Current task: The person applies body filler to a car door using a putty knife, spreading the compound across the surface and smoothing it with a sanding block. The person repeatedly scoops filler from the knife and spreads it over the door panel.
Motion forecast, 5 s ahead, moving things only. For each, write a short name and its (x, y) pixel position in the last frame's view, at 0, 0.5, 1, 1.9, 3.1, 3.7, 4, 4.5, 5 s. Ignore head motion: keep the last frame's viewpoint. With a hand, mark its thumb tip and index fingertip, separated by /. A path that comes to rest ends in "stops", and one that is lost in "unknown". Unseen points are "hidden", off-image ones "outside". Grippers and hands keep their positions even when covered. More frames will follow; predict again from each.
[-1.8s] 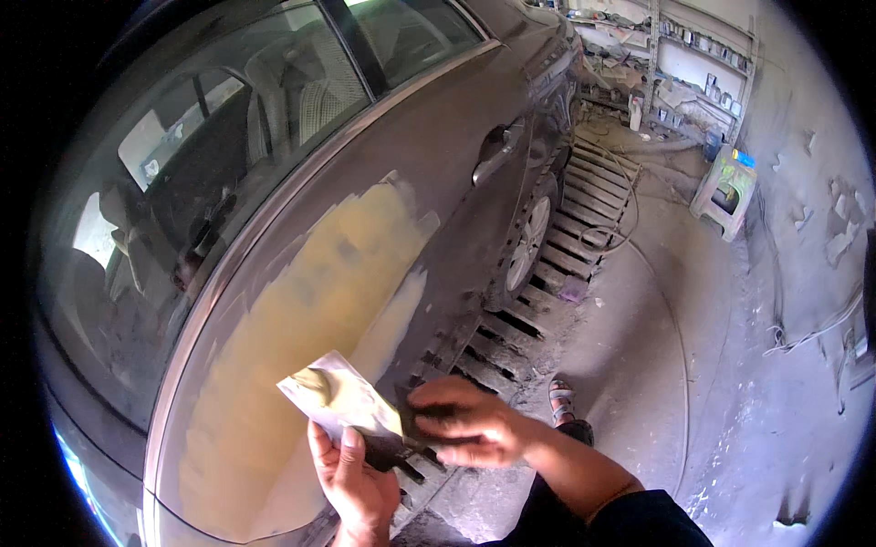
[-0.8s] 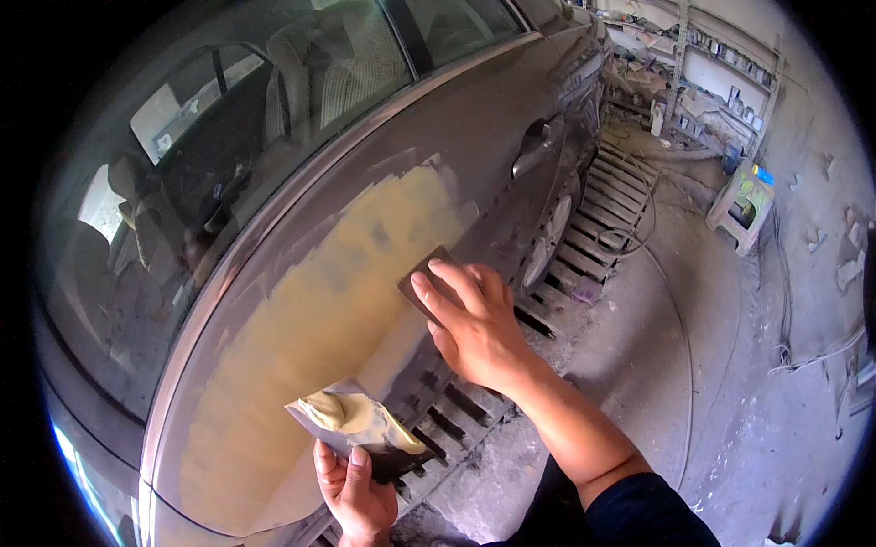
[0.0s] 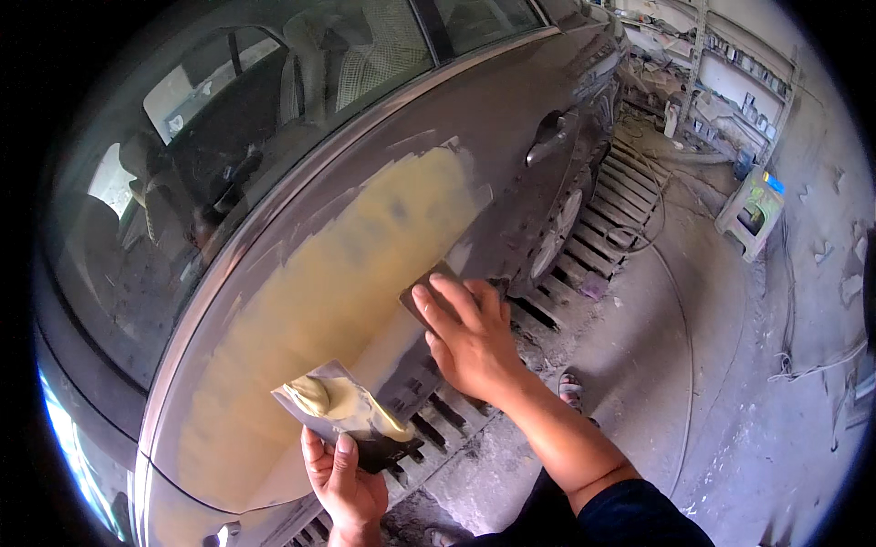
metal putty plate loaded with yellow filler: (345, 414) (353, 393) (355, 400) (380, 390) (397, 381) (370, 374) (374, 381) (364, 397) (348, 412)
dark rectangular metal spreader: (433, 294) (451, 365) (504, 186) (490, 178) (500, 231) (491, 158) (446, 182) (494, 158) (500, 204)
left hand: (343, 438)/(317, 402) (363, 428)/(322, 385) (368, 436)/(324, 396) (382, 421)/(347, 385) (398, 412)/(362, 370) (374, 407)/(332, 363) (380, 411)/(340, 371) (367, 426)/(328, 386) (357, 442)/(320, 403)
right hand: (439, 337)/(422, 292) (460, 413)/(448, 374) (509, 225)/(504, 186) (494, 213)/(482, 180) (503, 266)/(495, 231) (497, 185)/(496, 148) (447, 221)/(442, 182) (494, 185)/(495, 150) (497, 217)/(503, 186)

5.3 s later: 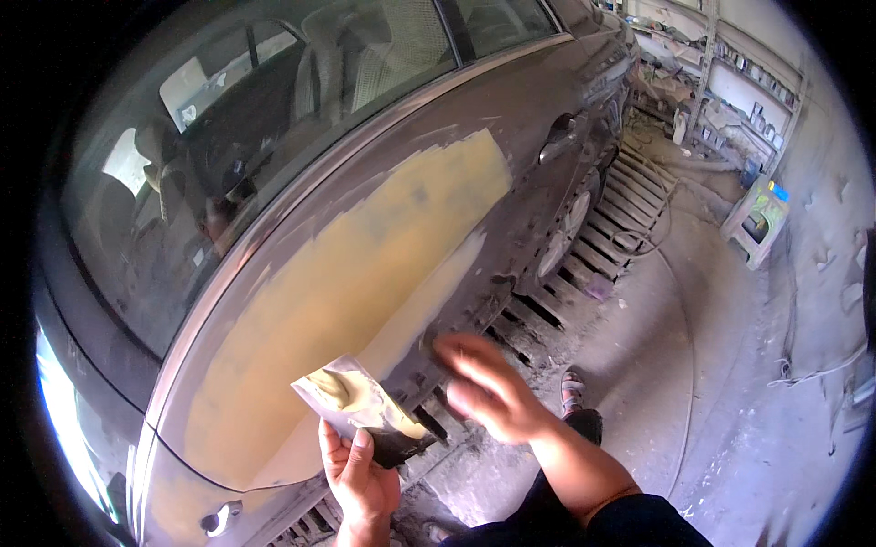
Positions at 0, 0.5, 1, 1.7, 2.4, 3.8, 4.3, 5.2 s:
metal putty plate loaded with yellow filler: (361, 409) (321, 421) (259, 484) outside (336, 545) (325, 545) (319, 538) (317, 539)
dark rectangular metal spreader: (438, 349) (415, 406) (401, 499) outside (359, 519) (305, 477) (278, 474) (273, 472)
left hand: (365, 435)/(334, 394) (330, 453)/(292, 415) (274, 516)/(237, 476) outside outside/(323, 534) outside/(317, 542) outside/(311, 539) outside/(309, 537)
right hand: (452, 395)/(440, 351) (427, 454)/(412, 417) (413, 522)/(391, 479) outside outside/(352, 528) (325, 490)/(292, 478) (298, 484)/(264, 479) (293, 482)/(259, 476)

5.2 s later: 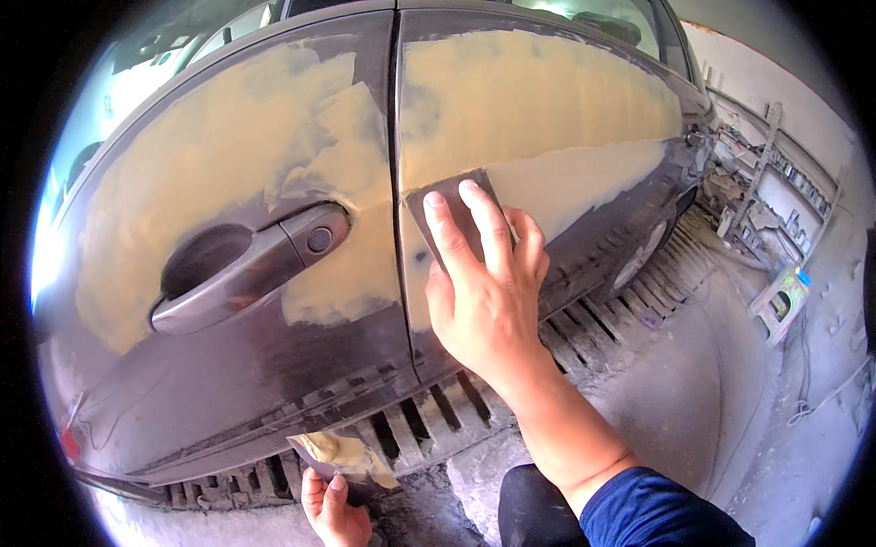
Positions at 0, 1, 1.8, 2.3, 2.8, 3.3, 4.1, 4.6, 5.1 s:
metal putty plate loaded with yellow filler: (342, 461) (343, 460) (346, 464) (346, 467) (349, 470) (379, 460) (371, 463) (365, 465) (416, 477)
dark rectangular metal spreader: (453, 216) (450, 284) (448, 324) (444, 342) (443, 350) (447, 473) (437, 354) (422, 482) (443, 418)
left hand: (336, 479)/(327, 455) (338, 479)/(329, 459) (340, 481)/(331, 461) (339, 486)/(330, 465) (341, 488)/(332, 464) (377, 477)/(360, 452) unknown
right hand: (443, 273)/(433, 203) (449, 330)/(433, 278) (440, 355)/(429, 317) (436, 368)/(430, 339) (433, 375)/(426, 346) (450, 498)/(426, 466) (418, 376)/(424, 346) (437, 513)/(408, 481) (467, 418)/(430, 403)

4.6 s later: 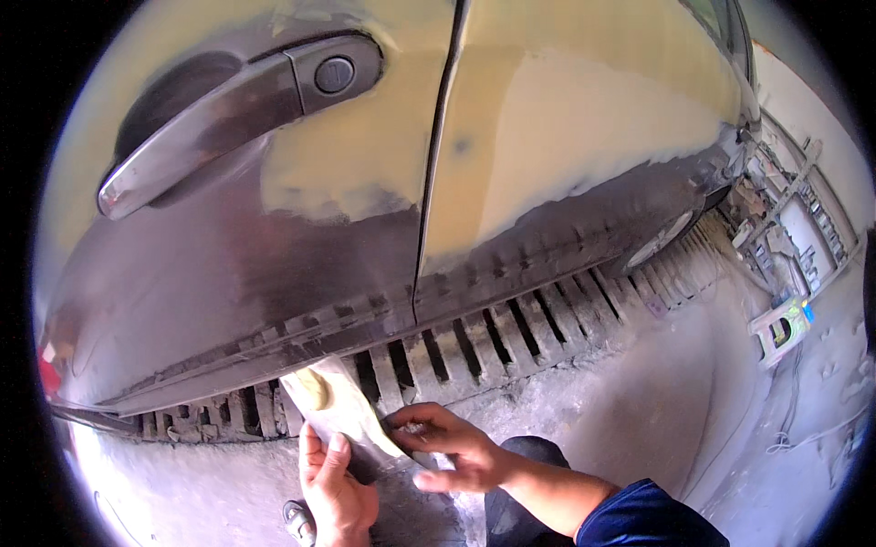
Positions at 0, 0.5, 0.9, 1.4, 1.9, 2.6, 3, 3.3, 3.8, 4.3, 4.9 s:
metal putty plate loaded with yellow filler: (342, 414) (402, 437) (385, 430) (381, 434) (377, 433) (377, 433) (375, 430) (376, 430) (381, 441) (429, 472) (308, 432)
dark rectangular metal spreader: (408, 444) (446, 369) (361, 352) (353, 351) (345, 345) (347, 344) (347, 340) (350, 339) (362, 340) (435, 390) (433, 324)
left hand: (340, 437)/(323, 402) (391, 456)/(391, 421) (371, 443)/(371, 415) (368, 449)/(367, 417) (363, 449)/(363, 415) (365, 447)/(365, 412) (363, 447)/(364, 409) (365, 446)/(365, 408) (367, 462)/(371, 419) (405, 492)/(417, 446) (301, 458)/(279, 408)
right hand: (421, 484)/(392, 441) (478, 372)/(432, 347) (432, 289)/(453, 298) (427, 272)/(451, 280) (441, 219)/(470, 229) (477, 92)/(504, 103) (478, 77)/(504, 85) (477, 66)/(509, 75) (546, 61)/(553, 76) (496, 426)/(404, 371) (447, 386)/(435, 343)

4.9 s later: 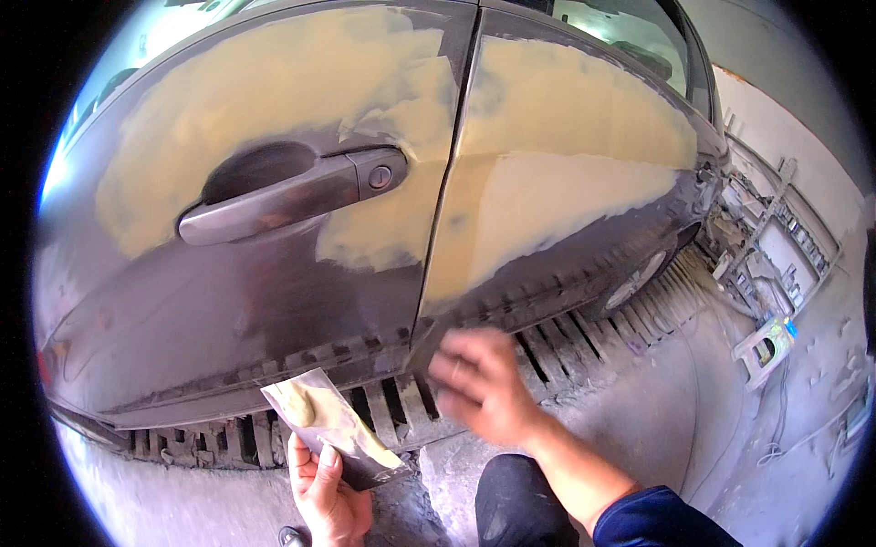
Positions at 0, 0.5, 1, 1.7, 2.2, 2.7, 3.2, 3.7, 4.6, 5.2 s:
metal putty plate loaded with yellow filler: (334, 429) (338, 426) (337, 420) (338, 425) (348, 428) (386, 438) (386, 449) (376, 451) (415, 463) (390, 416)
dark rectangular metal spreader: (435, 347) (500, 190) (480, 233) (462, 291) (447, 336) (445, 370) (376, 370) (372, 373) (417, 391) (504, 440)
left hand: (328, 450)/(309, 411) (332, 442)/(317, 409) (332, 440)/(314, 404) (334, 446)/(317, 413) (345, 448)/(327, 415) (375, 454)/(369, 421) (375, 466)/(374, 430) (367, 468)/(365, 429) (399, 477)/(404, 444) (394, 447)/(363, 406)
right hand: (446, 398)/(437, 361) (475, 232)/(475, 174) (469, 275)/(459, 225) (451, 321)/(443, 284) (438, 366)/(436, 335) (466, 390)/(429, 357) (480, 174)/(501, 210) (446, 200)/(468, 224) (446, 384)/(434, 377) (520, 433)/(502, 411)

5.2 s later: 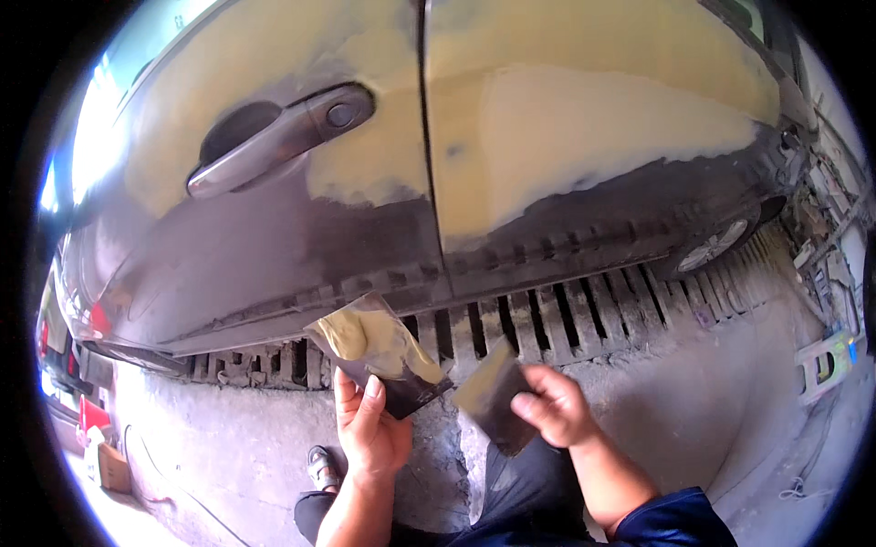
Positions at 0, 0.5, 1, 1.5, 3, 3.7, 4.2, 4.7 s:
metal putty plate loaded with yellow filler: (379, 354) (489, 373) (465, 394) (414, 345) (397, 356) stops
dark rectangular metal spreader: (500, 399) (546, 368) (504, 348) (458, 338) (529, 122) (523, 119) (514, 140) (513, 202)
left hand: (376, 386)/(355, 341) (477, 400)/(496, 362) (438, 400)/(445, 370) (404, 371)/(400, 338) (385, 368)/(383, 339) stops
right hand: (518, 397)/(507, 368) (565, 373)/(558, 330) (535, 372)/(505, 349) (462, 383)/(452, 349) (503, 163)/(516, 103) (496, 165)/(504, 105) (497, 186)/(494, 130) (494, 237)/(494, 190)

